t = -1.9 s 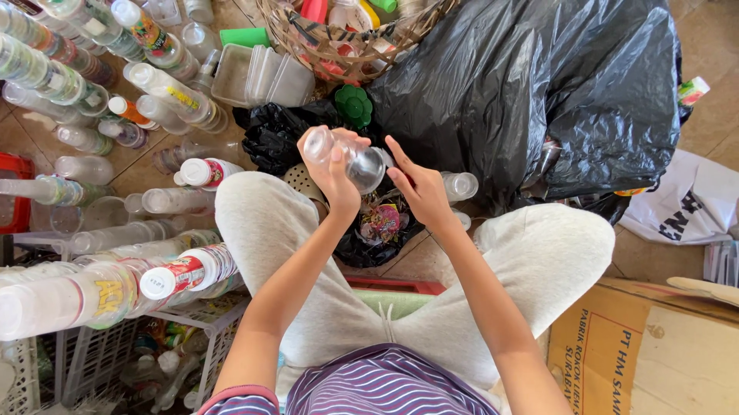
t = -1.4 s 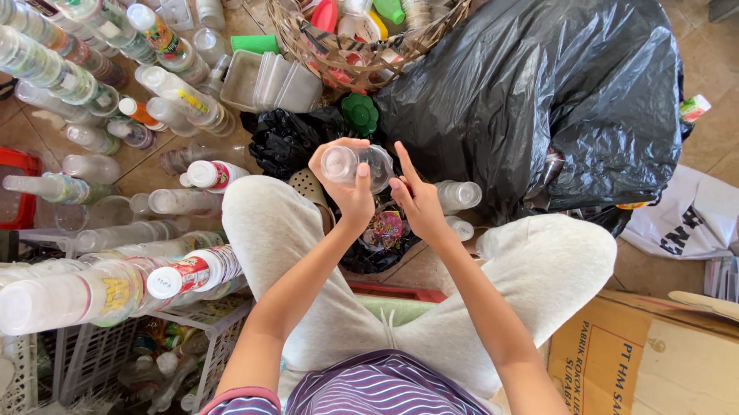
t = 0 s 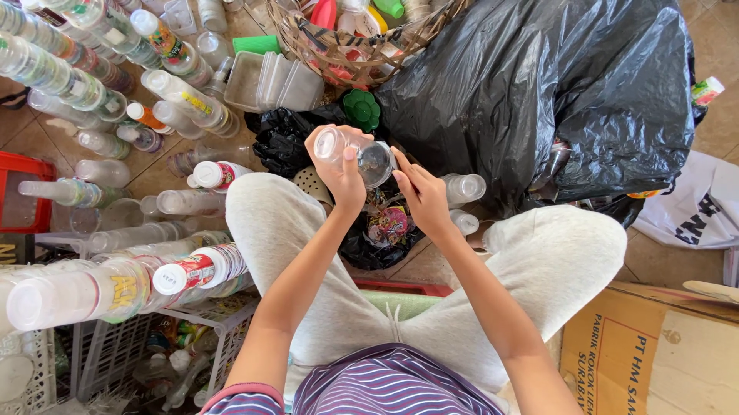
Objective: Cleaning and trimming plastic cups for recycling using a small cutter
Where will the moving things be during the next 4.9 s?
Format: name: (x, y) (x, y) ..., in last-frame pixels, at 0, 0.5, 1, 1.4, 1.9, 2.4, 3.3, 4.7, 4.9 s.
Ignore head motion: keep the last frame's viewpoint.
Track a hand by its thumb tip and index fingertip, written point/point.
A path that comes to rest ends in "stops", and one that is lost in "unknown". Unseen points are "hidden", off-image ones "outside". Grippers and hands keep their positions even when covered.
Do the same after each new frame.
clear plastic cup: (354, 156) (370, 174) (336, 137) (342, 130) (358, 135) (367, 162) (356, 156) (374, 131) (382, 129)
red utility cutter: (401, 171) (422, 175) (405, 186) (396, 186) (405, 180) (414, 182) (406, 181) (421, 172) (422, 167)
left hand: (349, 150)/(333, 129) (361, 185)/(362, 140) (309, 121)/(319, 102) (333, 109)/(327, 112) (378, 131)/(347, 118) (369, 168)/(359, 141) (339, 151)/(349, 133) (353, 125)/(358, 126) (399, 150)/(368, 108)
right hand: (398, 172)/(393, 146) (426, 155)/(419, 138) (390, 184)/(399, 190) (387, 194)/(393, 188) (402, 171)/(408, 136) (403, 177)/(406, 140) (391, 178)/(393, 140) (418, 171)/(422, 136) (415, 165)/(415, 137)

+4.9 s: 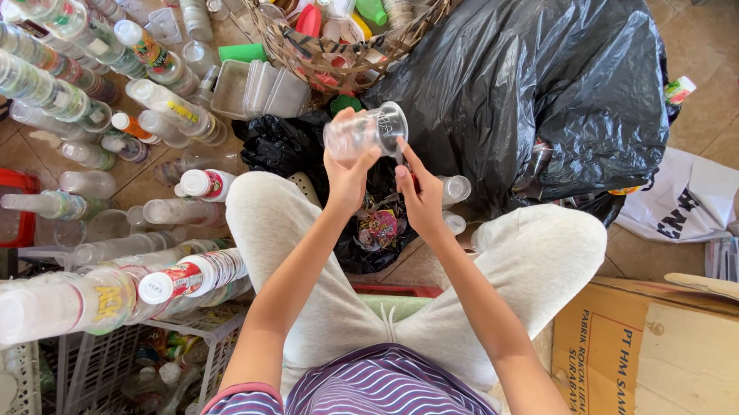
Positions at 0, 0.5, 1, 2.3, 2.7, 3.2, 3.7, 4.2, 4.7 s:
clear plastic cup: (366, 134) (388, 158) (376, 151) (347, 123) (355, 164) (359, 164) (358, 143) stops
red utility cutter: (408, 169) (423, 172) (413, 167) (403, 178) (395, 183) (412, 165) (403, 159) (407, 155) (411, 176)
left hand: (384, 154)/(352, 114) (418, 174)/(384, 150) (394, 163)/(367, 134) (357, 124)/(330, 94) (384, 180)/(351, 154) (379, 170)/(350, 148) (383, 151)/(347, 131) (362, 134)/(343, 117) (362, 133)/(344, 113)
right hand: (401, 168)/(399, 141) (421, 159)/(422, 133) (410, 162)/(409, 138) (381, 177)/(389, 177) (392, 175)/(396, 141) (413, 155)/(408, 127) (397, 150)/(392, 128) (407, 142)/(405, 117) (389, 160)/(388, 156)

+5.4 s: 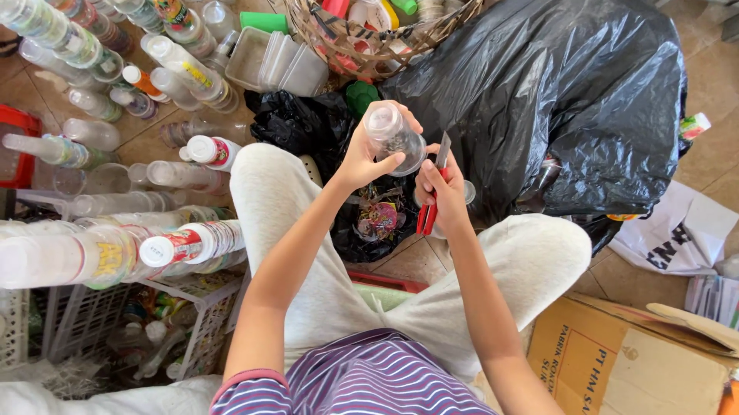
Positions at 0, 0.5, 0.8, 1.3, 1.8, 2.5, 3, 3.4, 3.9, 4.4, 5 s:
clear plastic cup: (395, 138) (385, 141) (382, 139) (379, 138) (354, 133) (328, 110) (347, 117) (353, 122) (357, 120) (353, 116) (360, 131)
red utility cutter: (432, 196) (418, 195) (422, 191) (427, 175) (404, 164) (399, 165) (393, 170) (399, 166) (400, 165) (405, 180) (403, 180)
left hand: (408, 158)/(404, 107) (397, 149)/(389, 108) (390, 145)/(385, 108) (393, 146)/(385, 109) (367, 138)/(356, 104) (333, 111)/(311, 85) (359, 124)/(332, 91) (366, 127)/(339, 94) (369, 124)/(340, 93) (366, 115)/(346, 92) (355, 132)/(366, 103)
right hand: (428, 162)/(426, 151) (426, 161)/(414, 171) (426, 159)/(415, 175) (404, 164)/(414, 179) (388, 152)/(398, 177) (377, 162)/(393, 170) (378, 170)/(385, 172) (383, 161)/(383, 162) (381, 161)/(387, 169) (410, 142)/(400, 142) (383, 163)/(395, 175)

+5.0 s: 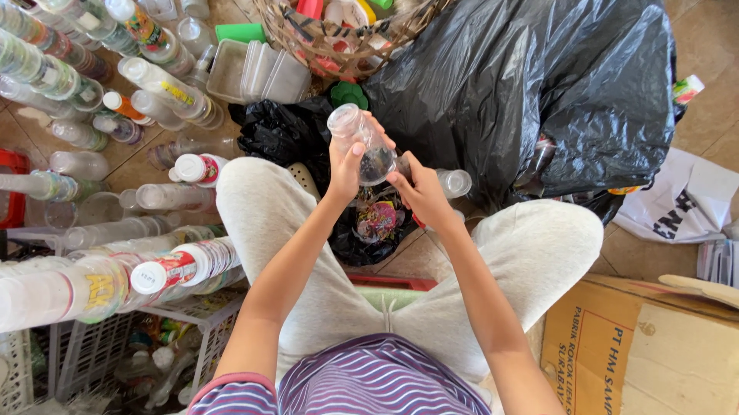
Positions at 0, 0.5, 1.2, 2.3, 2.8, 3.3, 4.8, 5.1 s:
clear plastic cup: (361, 143) (372, 145) (372, 146) (368, 144) (364, 140) (365, 140) (370, 162) (379, 171)
red utility cutter: (409, 188) (418, 179) (421, 177) (410, 173) (407, 170) (406, 173) (405, 189) (405, 193)
left hand: (356, 145)/(365, 114) (370, 143)/(377, 117) (379, 149)/(378, 116) (360, 134)/(374, 119) (362, 127)/(364, 119) (364, 127)/(368, 119) (405, 171)/(364, 139) (404, 169)/(377, 151)
right hand: (387, 172)/(400, 183) (388, 177)/(412, 185) (383, 187)/(417, 182) (379, 179)/(412, 189) (378, 167)/(405, 184) (377, 171)/(403, 186) (410, 161)/(399, 130) (399, 162)/(394, 130)

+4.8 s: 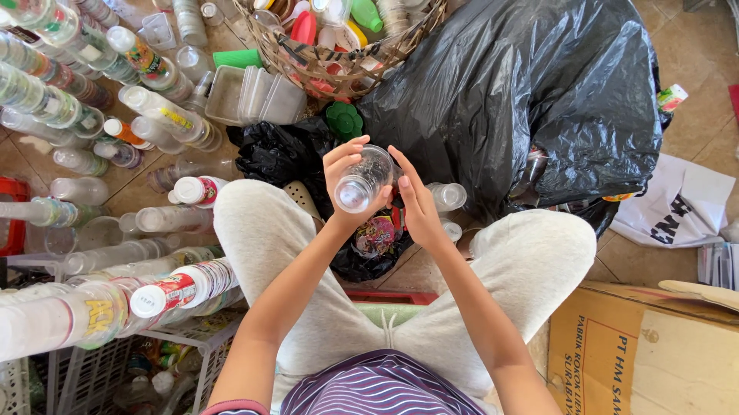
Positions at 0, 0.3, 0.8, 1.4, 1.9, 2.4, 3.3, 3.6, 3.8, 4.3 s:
clear plastic cup: (365, 179) (374, 188) (379, 192) (376, 182) (376, 176) (364, 175) (364, 153) (371, 162) (380, 165) (376, 171)
red utility cutter: (401, 204) (401, 207) (409, 194) (408, 190) (410, 185) (420, 191) (410, 212) (417, 205) (416, 206) (409, 217)
left hand: (399, 187)/(359, 157) (399, 185)/(371, 168) (396, 188)/(379, 174) (407, 185)/(372, 160) (405, 183)/(372, 154) (387, 189)/(368, 150) (339, 125)/(374, 137) (353, 140)/(369, 148) (364, 141)/(376, 149) (372, 140)/(385, 155)
right hand: (404, 177)/(392, 148) (393, 178)/(388, 148) (396, 176)/(392, 156) (397, 172)/(392, 152) (398, 168)/(394, 149) (421, 153)/(412, 141) (409, 163)/(401, 170) (412, 167)/(409, 178) (412, 164)/(407, 172) (399, 177)/(399, 193)

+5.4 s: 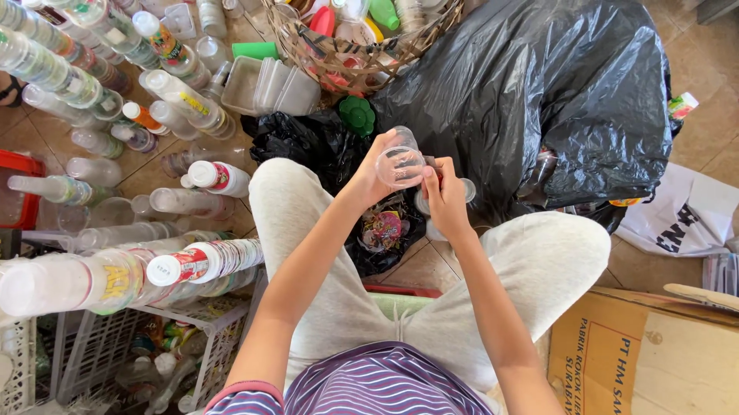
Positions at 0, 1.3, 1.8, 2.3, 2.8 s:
clear plastic cup: (400, 159) (393, 162) (393, 164) (391, 156) (343, 123)
red utility cutter: (434, 184) (438, 178) (437, 179) (436, 202) (433, 200)
left hand: (389, 129)/(407, 142) (377, 139)/(378, 149) (388, 140)/(401, 146) (393, 145)/(374, 139) (361, 121)/(313, 108)

